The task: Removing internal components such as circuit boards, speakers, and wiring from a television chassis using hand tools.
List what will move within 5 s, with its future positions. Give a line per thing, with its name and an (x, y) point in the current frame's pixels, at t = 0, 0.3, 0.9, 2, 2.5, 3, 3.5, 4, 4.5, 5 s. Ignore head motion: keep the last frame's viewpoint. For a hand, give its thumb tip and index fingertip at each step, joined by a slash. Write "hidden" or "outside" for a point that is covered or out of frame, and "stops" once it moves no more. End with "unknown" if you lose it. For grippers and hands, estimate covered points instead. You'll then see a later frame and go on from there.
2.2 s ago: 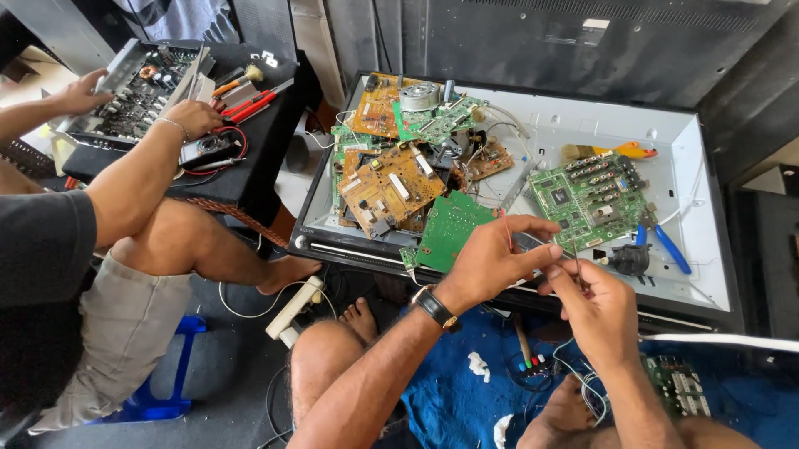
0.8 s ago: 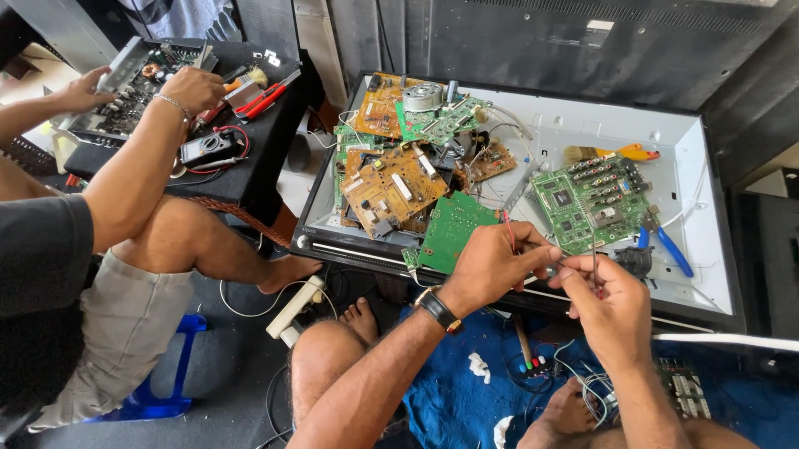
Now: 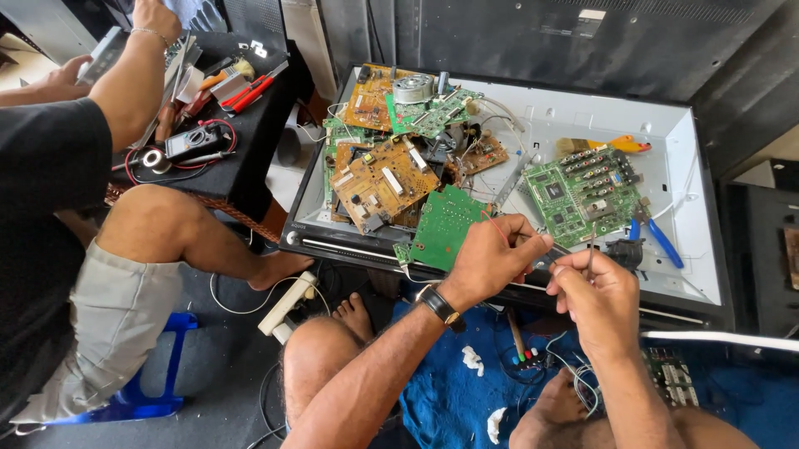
red-handled screwdriver: (589, 274) (592, 267) (601, 255) (557, 279) (542, 295) (523, 281) (535, 286) (576, 276) (580, 270) (580, 290)
red and black speaker wire: (499, 232) (494, 221) (507, 234) hidden (530, 232) (522, 214) (515, 223) (509, 231) (503, 238) (486, 245)
left hand: (543, 243)/(534, 255) (547, 244)/(535, 255) (557, 255)/(554, 259) (531, 209)/(538, 231) (550, 247)/(548, 238) (532, 222)/(536, 223) (530, 222)/(535, 228) (546, 248)/(546, 260) (544, 256)/(548, 256) (543, 262)/(549, 256)
right hand: (557, 274)/(552, 266) (562, 274)/(556, 267) (573, 267)/(568, 268) (535, 286)/(529, 282) (521, 289)/(516, 283) (460, 352)/(456, 351) (536, 278)/(516, 274) (558, 262)/(556, 259) (562, 263)/(563, 263) (574, 265)/(569, 275)

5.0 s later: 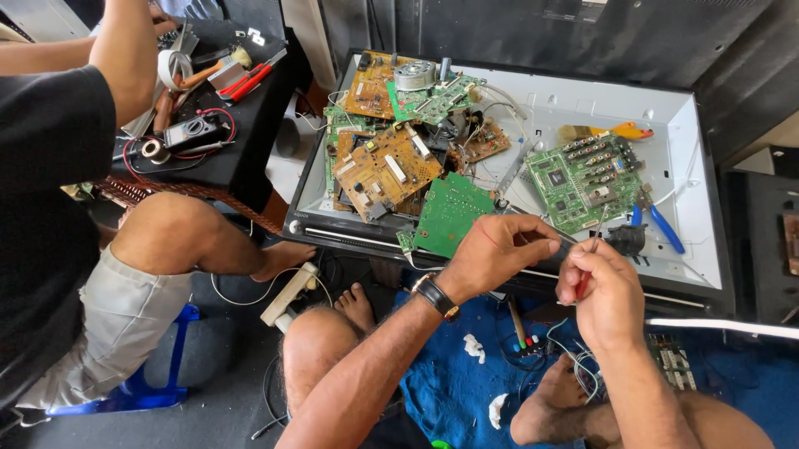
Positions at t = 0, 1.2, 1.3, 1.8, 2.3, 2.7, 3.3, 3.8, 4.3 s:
red-handled screwdriver: (583, 277) (590, 281) (588, 280) (589, 255) (595, 267) (592, 258) (593, 247) (594, 245) (595, 261)
red and black speaker wire: (489, 233) (490, 238) (490, 239) (497, 246) (489, 241) (481, 237) (470, 231) (455, 249) (439, 267)
left hand: (547, 249)/(553, 244) (557, 247)/(565, 212) (557, 250)/(569, 213) (554, 255)/(552, 255) (556, 255)/(541, 276) (557, 250)/(550, 271) (551, 245)/(560, 217) (565, 261)/(568, 260) (559, 258)/(554, 269)

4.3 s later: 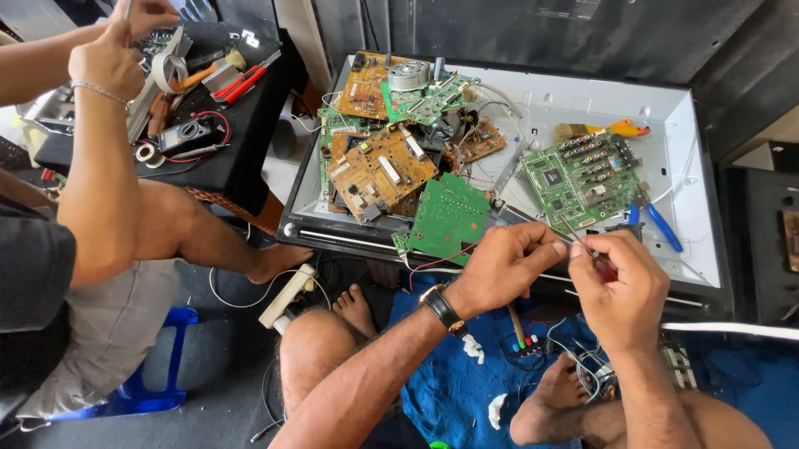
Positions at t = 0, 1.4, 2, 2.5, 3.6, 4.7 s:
red-handled screwdriver: (594, 256) (589, 263) (588, 260) (585, 261) (571, 256) (459, 199)
red and black speaker wire: (437, 263) (423, 274) (422, 271) (418, 271) (421, 270) (469, 253)
left hand: (558, 253)/(553, 264) (545, 247)/(531, 249) (543, 255)/(542, 248) (542, 251)/(533, 250) (552, 239)/(548, 229) (462, 156)/(467, 204)
right hand: (577, 250)/(579, 247) (562, 257)/(562, 255) (564, 256)/(563, 248) (559, 256)/(559, 250) (554, 254)/(572, 236) (508, 275)/(509, 269)

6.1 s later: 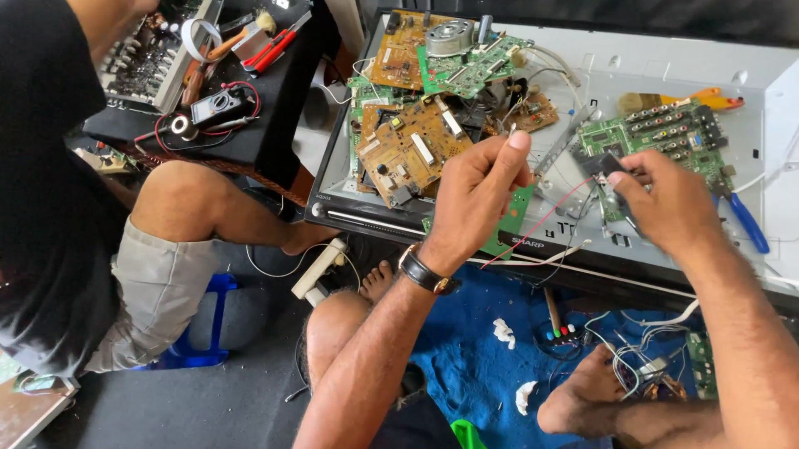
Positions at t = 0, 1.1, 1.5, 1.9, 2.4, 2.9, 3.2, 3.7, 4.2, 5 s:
red-handled screwdriver: (509, 140) (493, 166) (488, 173) (470, 143) (496, 165) (510, 177) (514, 174) (490, 198) (497, 191) (536, 196)
green main circuit board: (497, 220) (495, 199) (512, 202) (610, 158) (620, 158) (636, 155) (638, 159) (617, 153) (652, 141) (693, 132)
black TV speaker: (621, 190) (657, 180) (671, 208) stops
red and black speaker wire: (544, 218) (579, 243) (606, 260) stops
left hand: (519, 143)/(525, 188) (460, 199)/(435, 201) (504, 193)/(485, 207) (495, 152)/(489, 156) (532, 171)/(533, 169) (551, 196)/(556, 187) (556, 198)/(561, 188) (537, 175)/(541, 168) (543, 185)/(548, 176) (560, 220)/(574, 212)
right hand: (618, 181)/(622, 173) (645, 163)/(651, 150) (496, 259)/(515, 193) (617, 184)/(612, 158) (642, 189)/(633, 157) (683, 177)/(656, 134) (690, 170)/(668, 119) (708, 148)/(633, 144) (747, 137)/(681, 129) outside/(733, 124)

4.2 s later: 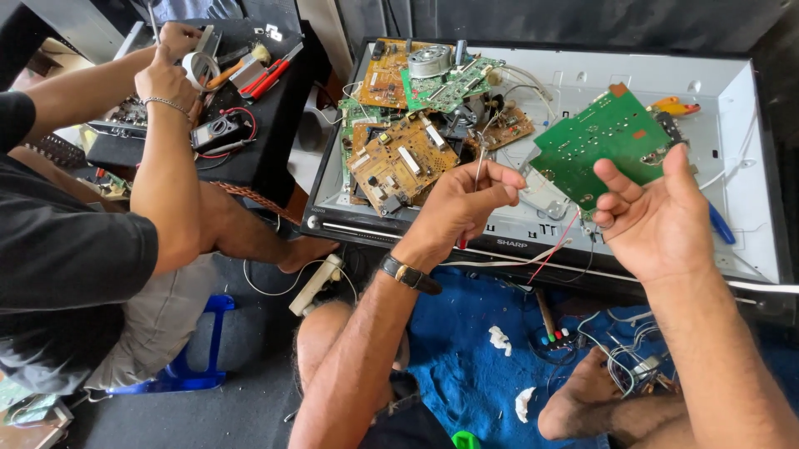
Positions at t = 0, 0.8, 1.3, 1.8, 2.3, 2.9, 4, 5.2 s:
red-handled screwdriver: (472, 200) (509, 204) (507, 199) (514, 205) (520, 204) (527, 202) (510, 220) (491, 211)
green main circuit board: (601, 150) (634, 140) (620, 148) (637, 136) (626, 144) (606, 152) (578, 161) (491, 181)
red and black speaker wire: (556, 248) (556, 248) (556, 248) (556, 248) (556, 248) (556, 248) (556, 248) (542, 266)
left hand: (511, 193)/(516, 185) (531, 225)/(543, 217) (536, 212)/(549, 206) (538, 224)/(546, 215) (545, 216)/(549, 189) (558, 214)/(562, 209) (551, 200)/(555, 213) (526, 180)/(533, 195)
right hand: (687, 145)/(632, 140) (735, 149)/(675, 134) (709, 147)/(646, 144) (738, 147)/(673, 130) (723, 148)/(659, 138) (699, 151)/(634, 144) (666, 156)/(605, 159) (535, 237)/(541, 214)

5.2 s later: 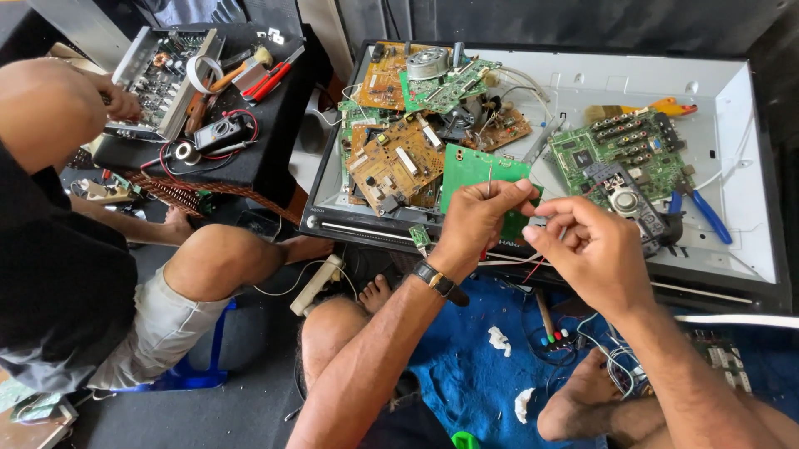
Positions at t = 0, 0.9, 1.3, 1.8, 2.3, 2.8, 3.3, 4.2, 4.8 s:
red-handled screwdriver: (487, 215) (490, 229) (488, 233) (491, 233) (492, 224) (493, 217) (505, 208) (511, 211) (516, 220)
green main circuit board: (484, 185) (525, 201) stops
left hand: (521, 183)/(528, 197) (522, 186)/(531, 200) (515, 188)/(535, 190) (526, 198)/(531, 214) (531, 206)/(533, 215) (531, 205)/(538, 210) (536, 212)/(537, 216) (536, 219)/(540, 220) (539, 230)/(546, 228)
right hand: (530, 239)/(535, 217) (528, 222)/(539, 221) (543, 224)/(537, 224) (573, 206)/(567, 213) (566, 206)/(565, 206) (553, 217)/(554, 208) (547, 220)/(549, 209) (549, 231)/(552, 223) (565, 212)/(567, 206)

